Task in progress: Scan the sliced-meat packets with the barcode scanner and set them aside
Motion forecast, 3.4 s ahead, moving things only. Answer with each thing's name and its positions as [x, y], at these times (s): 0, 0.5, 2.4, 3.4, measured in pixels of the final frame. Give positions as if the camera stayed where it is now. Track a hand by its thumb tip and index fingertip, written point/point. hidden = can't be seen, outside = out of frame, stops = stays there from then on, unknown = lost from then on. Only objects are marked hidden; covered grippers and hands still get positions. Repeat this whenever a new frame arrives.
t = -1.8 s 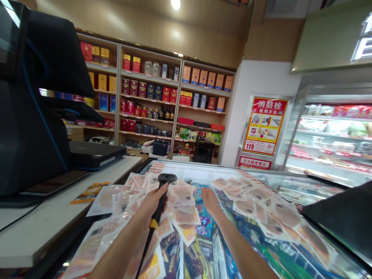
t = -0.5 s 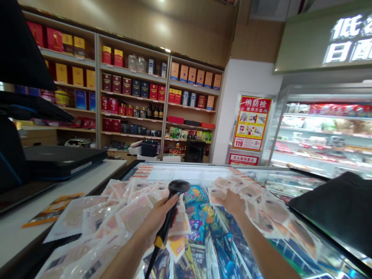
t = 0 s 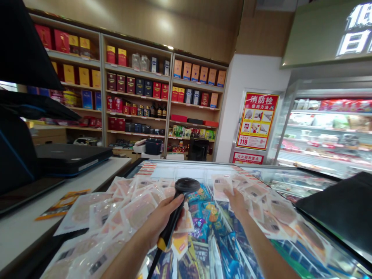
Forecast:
black and yellow barcode scanner: [179, 206] [180, 206] [132, 207] [182, 198]
sliced-meat packet: [223, 188] [222, 189] [168, 201] hidden
left hand: [183, 195]/[184, 206] [183, 194]/[186, 205] [142, 192]/[139, 204] [189, 185]/[187, 198]
right hand: [227, 190]/[226, 189] [225, 191]/[224, 188] [181, 194]/[182, 189] [224, 188]/[226, 182]

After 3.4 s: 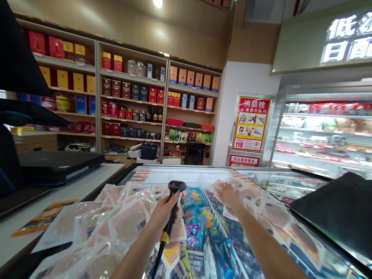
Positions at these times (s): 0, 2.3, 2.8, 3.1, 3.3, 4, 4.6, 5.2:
black and yellow barcode scanner: [173, 205] [171, 227] [113, 223] [101, 228] [104, 226] [125, 216] [170, 218] [174, 220]
sliced-meat packet: [222, 188] [209, 192] [179, 201] [155, 209] [149, 211] [140, 202] stops
sliced-meat packet: hidden hidden hidden hidden hidden [222, 210] [222, 204] [222, 199]
left hand: [180, 191]/[179, 204] [179, 209]/[182, 222] [128, 205]/[124, 219] [115, 209]/[113, 222] [119, 208]/[118, 219] [135, 200]/[134, 214] [178, 203]/[175, 217] [181, 203]/[181, 219]
right hand: [219, 192]/[220, 186] [218, 184]/[214, 183] unknown

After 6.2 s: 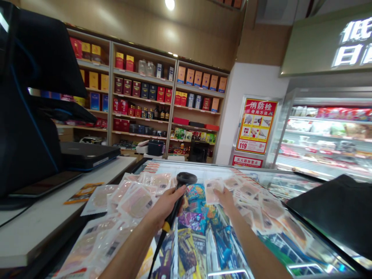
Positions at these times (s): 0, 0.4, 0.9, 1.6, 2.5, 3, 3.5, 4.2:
black and yellow barcode scanner: [178, 198] [152, 196] [144, 200] [173, 200] [188, 200] [182, 198] [143, 199] [158, 198]
sliced-meat packet: [214, 192] [191, 194] [179, 194] [181, 198] hidden hidden hidden hidden
sliced-meat packet: hidden [225, 197] [225, 197] [225, 196] [220, 192] [204, 193] [185, 195] [179, 197]
left hand: [186, 186]/[184, 197] [161, 185]/[158, 196] [154, 187]/[151, 199] [181, 188]/[179, 199] [195, 187]/[194, 199] [190, 185]/[188, 197] [152, 187]/[149, 199] [166, 187]/[164, 199]
right hand: [215, 190]/[216, 188] [198, 192]/[197, 190] [184, 196]/[187, 191] [224, 199]/[230, 193] [222, 190]/[222, 189] unknown

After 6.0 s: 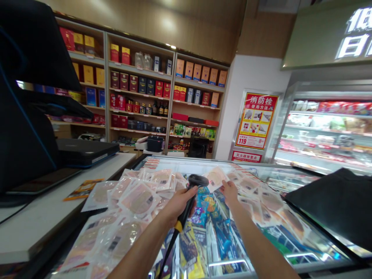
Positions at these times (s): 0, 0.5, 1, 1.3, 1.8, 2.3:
black and yellow barcode scanner: [189, 198] [168, 191] [149, 195] [153, 197] [176, 196] [189, 195]
sliced-meat packet: [216, 179] [204, 183] [179, 189] [178, 191] [184, 191] hidden
sliced-meat packet: hidden [241, 214] [241, 214] [241, 214] [241, 211] [230, 198]
left hand: [198, 186]/[196, 198] [177, 180]/[174, 190] [156, 181]/[154, 192] [161, 182]/[159, 194] [184, 186]/[182, 196] [197, 186]/[194, 197]
right hand: [223, 181]/[225, 184] [212, 183]/[214, 184] [184, 181]/[188, 180] [186, 181]/[191, 179] [232, 213]/[233, 202] [220, 201]/[224, 191]

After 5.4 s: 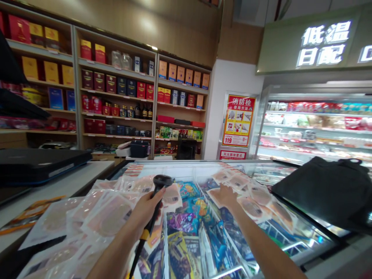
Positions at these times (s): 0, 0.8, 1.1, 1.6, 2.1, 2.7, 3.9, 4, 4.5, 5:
black and yellow barcode scanner: [156, 201] [169, 206] [169, 206] [172, 206] [170, 205] [151, 199] [169, 208] [171, 209] [162, 203] [160, 202]
sliced-meat packet: [220, 195] [210, 194] [212, 187] [210, 187] [209, 189] [172, 196] [176, 198] stops
sliced-meat packet: [253, 208] [253, 208] [253, 208] [253, 208] [253, 208] [253, 208] [239, 201] [232, 198] hidden hidden
sliced-meat packet: hidden hidden hidden hidden hidden [219, 177] [219, 177] [219, 177] [206, 176] [197, 181]
left hand: [167, 188]/[163, 200] [176, 191]/[177, 205] [177, 192]/[178, 205] [179, 194]/[179, 207] [177, 193]/[177, 202] [161, 185]/[158, 198] [181, 195]/[176, 207] [183, 197]/[177, 210] [172, 190]/[169, 204] [168, 188]/[167, 201]
right hand: [211, 192]/[218, 187] [211, 197]/[214, 184] [215, 189]/[220, 175] [215, 190]/[219, 176] [213, 191]/[217, 178] [181, 188]/[188, 185] [240, 199]/[247, 192] [233, 196]/[241, 190] [207, 184]/[207, 179] [197, 186]/[196, 186]

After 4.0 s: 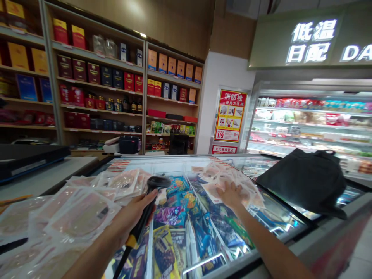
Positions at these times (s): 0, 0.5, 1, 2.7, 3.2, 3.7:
black and yellow barcode scanner: [148, 205] [139, 198] [138, 198] [152, 206] [144, 202] [113, 210]
sliced-meat packet: [199, 170] [189, 169] [179, 174] hidden hidden [144, 197]
left hand: [161, 191]/[155, 205] [150, 184]/[148, 199] [147, 183]/[146, 197] [160, 193]/[161, 205] [154, 189]/[151, 202] [127, 192]/[124, 208]
right hand: [219, 188]/[227, 182] [194, 178]/[195, 173] [183, 180]/[184, 180] unknown

